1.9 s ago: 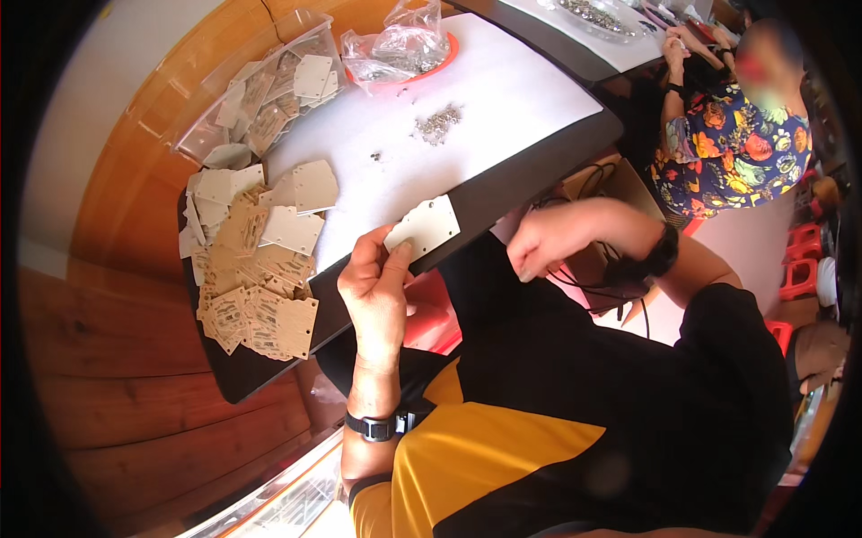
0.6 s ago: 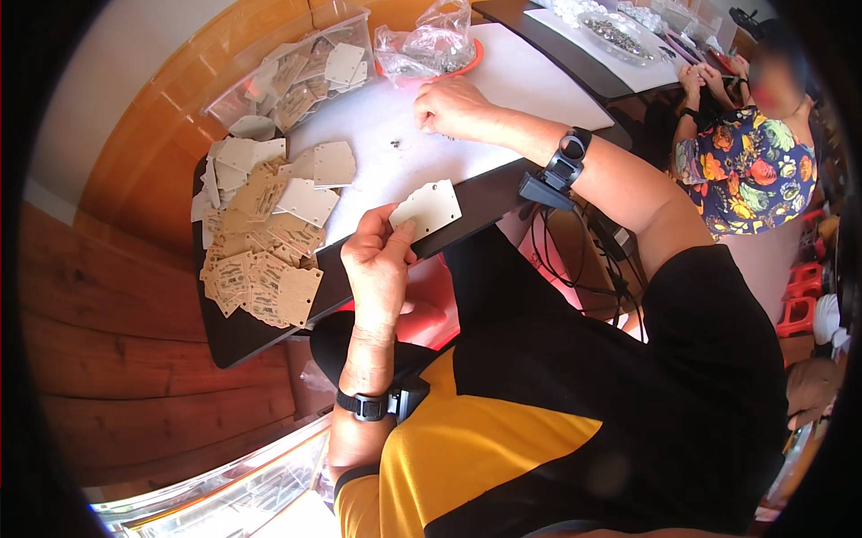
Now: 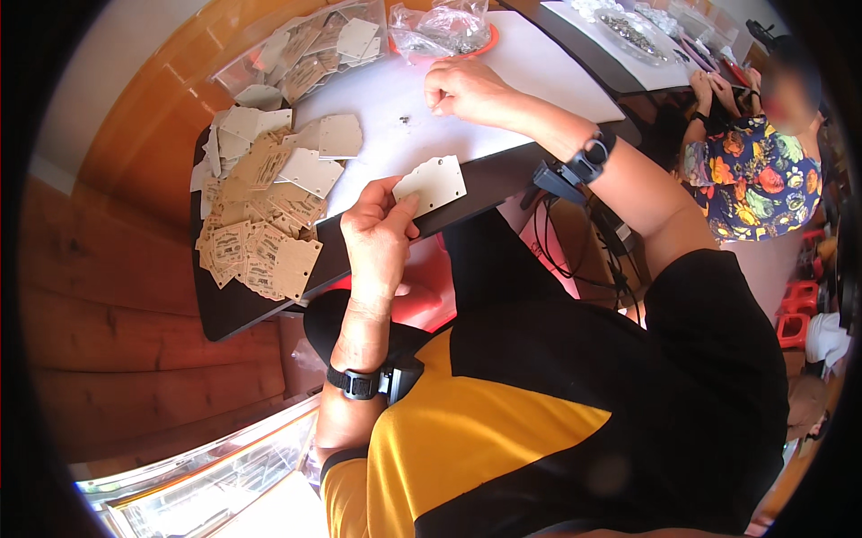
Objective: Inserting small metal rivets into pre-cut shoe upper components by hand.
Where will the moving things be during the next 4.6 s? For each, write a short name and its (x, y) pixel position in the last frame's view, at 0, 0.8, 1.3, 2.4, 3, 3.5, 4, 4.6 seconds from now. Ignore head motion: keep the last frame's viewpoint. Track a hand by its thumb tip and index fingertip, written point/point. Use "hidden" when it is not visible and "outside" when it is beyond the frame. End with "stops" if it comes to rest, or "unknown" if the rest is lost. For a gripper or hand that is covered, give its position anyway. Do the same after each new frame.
white perforated shoe upper piece with brown printed backing: (431, 186) (432, 192) (432, 191) (435, 196) (440, 199) stops
left hand: (412, 197)/(410, 182) (417, 202)/(413, 185) (420, 201)/(416, 184) (422, 210)/(419, 193) (417, 215)/(413, 207) (417, 210)/(416, 203) (413, 201)/(413, 193) (416, 198)/(415, 188)
right hand: (439, 112)/(441, 105) (428, 178)/(436, 170) (428, 186)/(435, 176) (428, 184)/(433, 175) (437, 180)/(434, 179) (446, 181)/(442, 174) (479, 121)/(479, 122) (481, 123)/(476, 120)

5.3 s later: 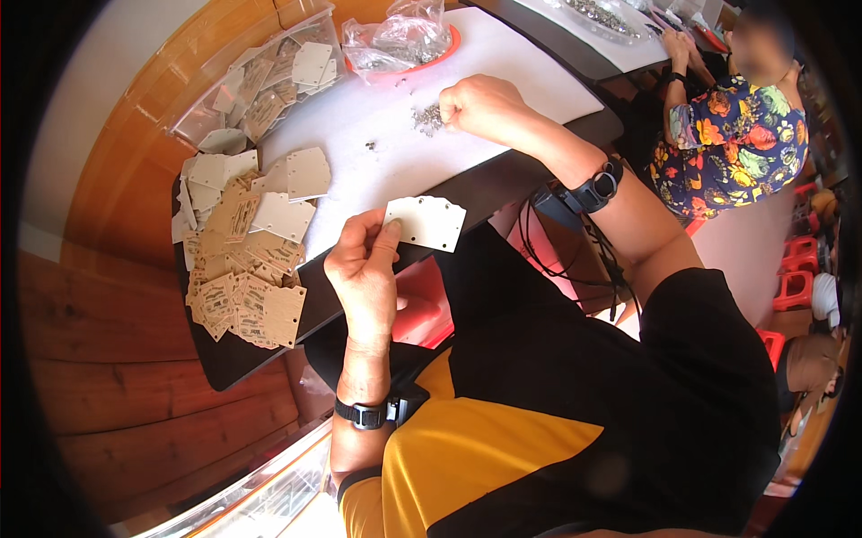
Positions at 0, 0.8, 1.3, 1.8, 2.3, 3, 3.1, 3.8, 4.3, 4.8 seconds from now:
white perforated shoe upper piece with brown printed backing: (424, 223) (420, 220) (421, 217) (420, 219) (417, 215) (418, 214) (419, 213) (412, 213) (408, 212) (418, 211)
right hand: (451, 125)/(452, 120) (445, 126)/(448, 123) (451, 124)/(453, 122) (394, 204)/(402, 198) (402, 207)/(404, 199) (396, 199)/(402, 192) (394, 200)/(401, 190) (399, 199)/(399, 196) (397, 201)/(398, 198) (399, 187)/(404, 183)

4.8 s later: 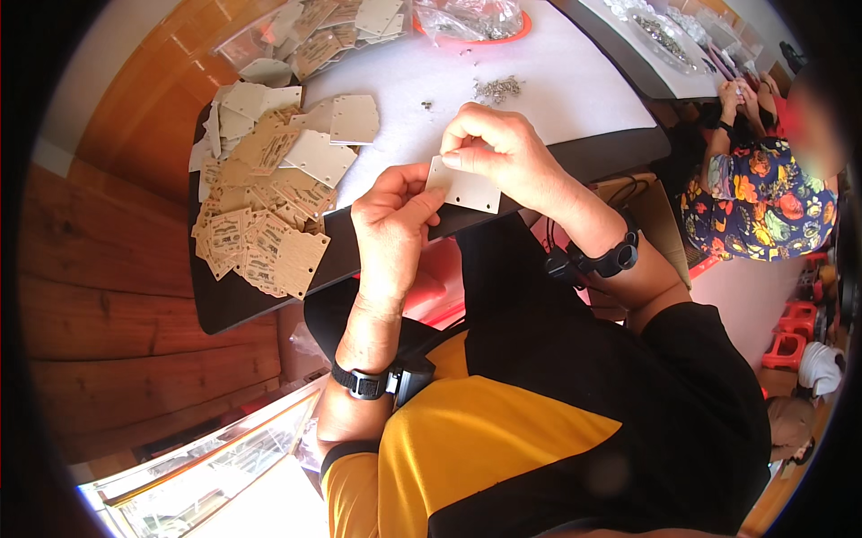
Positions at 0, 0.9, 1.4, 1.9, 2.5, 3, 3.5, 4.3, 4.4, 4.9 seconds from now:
right hand: (451, 156)/(457, 154) (486, 119)/(481, 115) (478, 126)/(472, 124) (480, 130)/(480, 130) (479, 134)/(482, 131) (450, 174)/(457, 169) stops

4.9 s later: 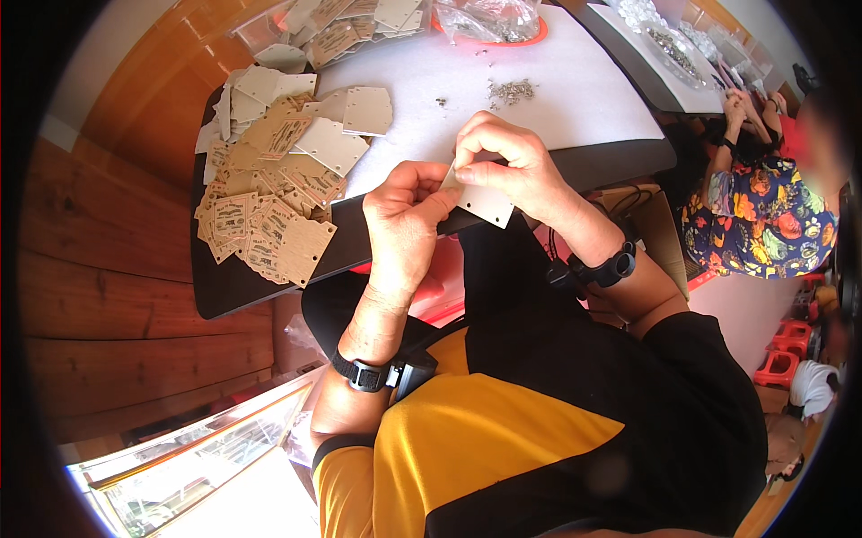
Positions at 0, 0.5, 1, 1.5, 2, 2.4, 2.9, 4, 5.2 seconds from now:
white perforated shoe upper piece with brown printed backing: (480, 194) (480, 195) (481, 196) (480, 194) (487, 206) (492, 174) (450, 195) (463, 191) (468, 189)
left hand: (457, 189)/(453, 174) (457, 189)/(452, 176) (457, 192)/(454, 179) (457, 194)/(454, 180) (462, 203)/(449, 154) (482, 212)/(495, 188) (395, 216)/(386, 190) (455, 219)/(467, 202) (458, 224)/(483, 199)
right hand: (462, 173)/(469, 166) (464, 175)/(470, 169) (465, 178)/(475, 172) (457, 173)/(462, 160) (467, 172)/(459, 152) (492, 140)/(483, 139) (480, 171)/(486, 160) (445, 101)/(438, 97) (495, 175)/(497, 169)

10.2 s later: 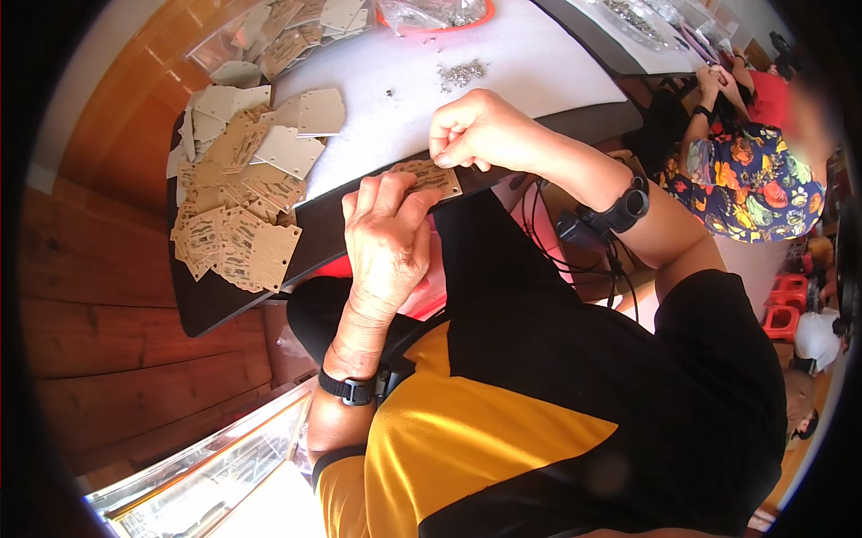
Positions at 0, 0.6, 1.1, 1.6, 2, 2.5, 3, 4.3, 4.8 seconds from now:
right hand: (440, 161)/(443, 158) (433, 168)/(435, 163) (435, 167)/(435, 165) (435, 171)/(437, 166) (400, 89)/(396, 81) (421, 90)/(419, 85) (409, 91)/(407, 85) (465, 168)/(469, 161) (460, 168)/(464, 163)

